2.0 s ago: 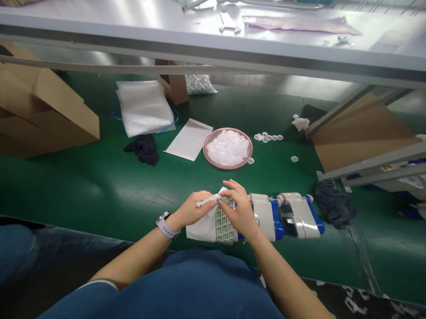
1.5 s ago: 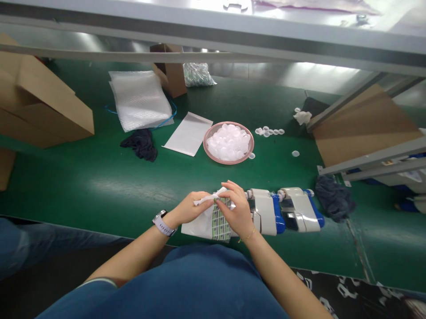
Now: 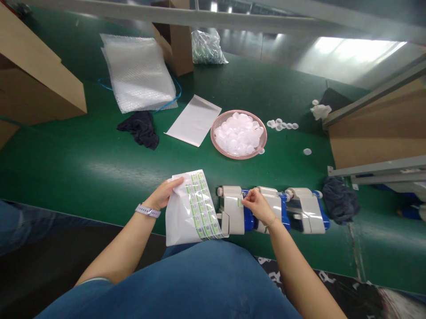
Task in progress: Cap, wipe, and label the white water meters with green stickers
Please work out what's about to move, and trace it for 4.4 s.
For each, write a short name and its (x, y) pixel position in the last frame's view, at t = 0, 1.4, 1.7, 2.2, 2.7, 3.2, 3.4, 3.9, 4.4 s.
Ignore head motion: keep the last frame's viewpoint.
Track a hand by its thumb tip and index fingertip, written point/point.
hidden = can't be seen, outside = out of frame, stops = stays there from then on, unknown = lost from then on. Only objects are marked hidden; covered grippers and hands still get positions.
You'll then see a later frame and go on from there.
sheet of green stickers: (192, 209) (214, 215) (218, 221) (221, 213) (220, 209) (220, 207) (220, 207) (226, 211) (243, 231)
small green sticker: hidden hidden hidden (269, 200) (279, 203) (278, 203) (278, 203) hidden hidden
left hand: (186, 179)/(191, 180) (220, 181)/(224, 184) (227, 189)/(230, 190) (219, 184)/(224, 186) (219, 181)/(223, 182) (218, 180)/(222, 181) (218, 180)/(222, 181) (229, 183)/(233, 186) (243, 194)/(252, 197)
right hand: (241, 200)/(248, 198) (230, 195)/(228, 181) (235, 202)/(231, 198) (274, 200)/(274, 200) (281, 200)/(288, 198) (283, 201)/(286, 198) (282, 201)/(283, 196) (258, 203)/(258, 190) (264, 224)/(261, 218)

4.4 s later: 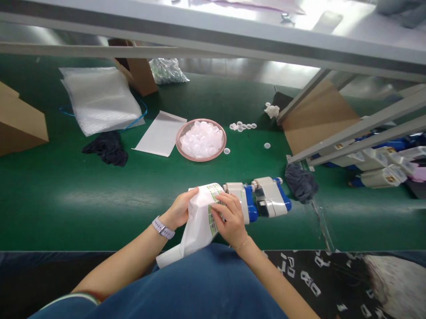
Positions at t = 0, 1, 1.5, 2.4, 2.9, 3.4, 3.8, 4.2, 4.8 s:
sheet of green stickers: (200, 222) (229, 207) (226, 206) stops
left hand: (200, 189)/(210, 191) (227, 176)/(233, 178) (223, 174)/(230, 176) (222, 172)/(229, 174) (225, 170)/(231, 172) (219, 173)/(226, 174) stops
right hand: (216, 210)/(211, 205) (285, 185)/(284, 185) (279, 184)/(279, 180) (278, 186)/(279, 181) (279, 185)/(280, 181) (279, 184)/(280, 182) (278, 185)/(279, 183) (279, 184)/(285, 182) (278, 183)/(282, 181)

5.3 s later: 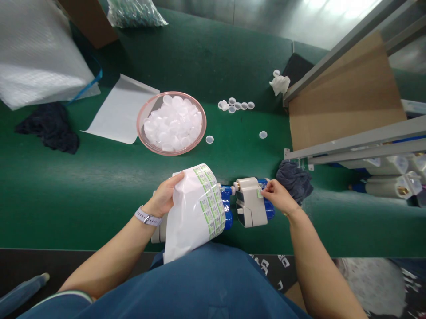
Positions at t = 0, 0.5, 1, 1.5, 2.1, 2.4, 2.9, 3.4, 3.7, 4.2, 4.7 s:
sheet of green stickers: (194, 209) (194, 209) (195, 209) (204, 182) (243, 125) stops
white and blue water meter: (160, 231) (160, 231) (160, 231) (160, 231) (160, 231) (160, 231) (163, 234) (169, 234) (167, 236) (186, 233) (184, 233)
white and blue water meter: (227, 209) (227, 209) (227, 209) (227, 209) (227, 209) (212, 211) (213, 214) (214, 214) (216, 218) (73, 192) (73, 192)
white and blue water meter: (253, 202) (253, 202) (253, 202) (253, 202) (253, 202) (253, 202) (253, 202) (253, 202) (253, 202) (255, 202) (266, 207)
left hand: (186, 175)/(198, 176) (186, 175)/(197, 175) (187, 174)/(198, 176) (179, 145)/(197, 144) (147, 179)/(149, 168) (150, 213)/(153, 214) (158, 214)/(164, 201) (173, 218)/(176, 202) (171, 221)/(169, 200) (187, 223)/(182, 197) (187, 221)/(184, 201)
right hand: (261, 192)/(267, 189) (261, 191)/(266, 189) (262, 192)/(266, 190) (260, 192)/(267, 189) (210, 225)/(229, 201) (193, 213)/(217, 190) (208, 212)/(230, 190) (213, 215)/(229, 190) (225, 224)/(229, 195) (243, 204)/(269, 188) (273, 209)/(275, 192)

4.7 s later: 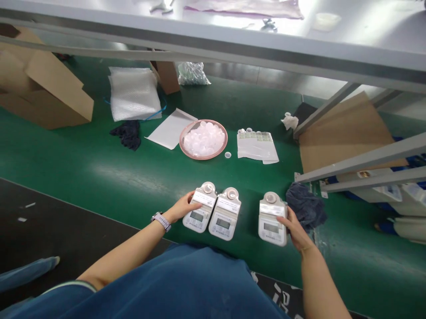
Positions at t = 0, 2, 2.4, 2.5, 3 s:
sheet of green stickers: (257, 146) (256, 143) (264, 140) (262, 145) (319, 235)
white and blue water meter: (200, 208) (112, 167) stops
white and blue water meter: (273, 219) (157, 171) stops
right hand: (277, 214)/(281, 204) (272, 148)/(268, 150) (279, 136)/(283, 138) (286, 140)/(289, 138) (343, 193)/(322, 183)

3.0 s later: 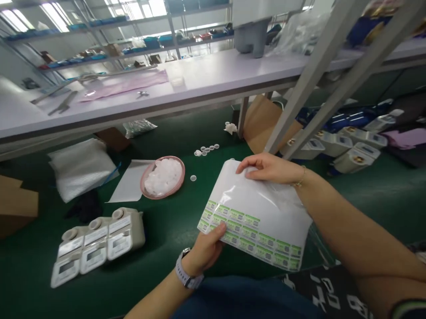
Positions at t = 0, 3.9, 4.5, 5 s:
sheet of green stickers: (256, 215) (303, 199) (299, 181) (304, 181)
right hand: (246, 176)/(237, 174) (364, 221)/(337, 214) (346, 196)/(326, 189) (355, 192)/(330, 180)

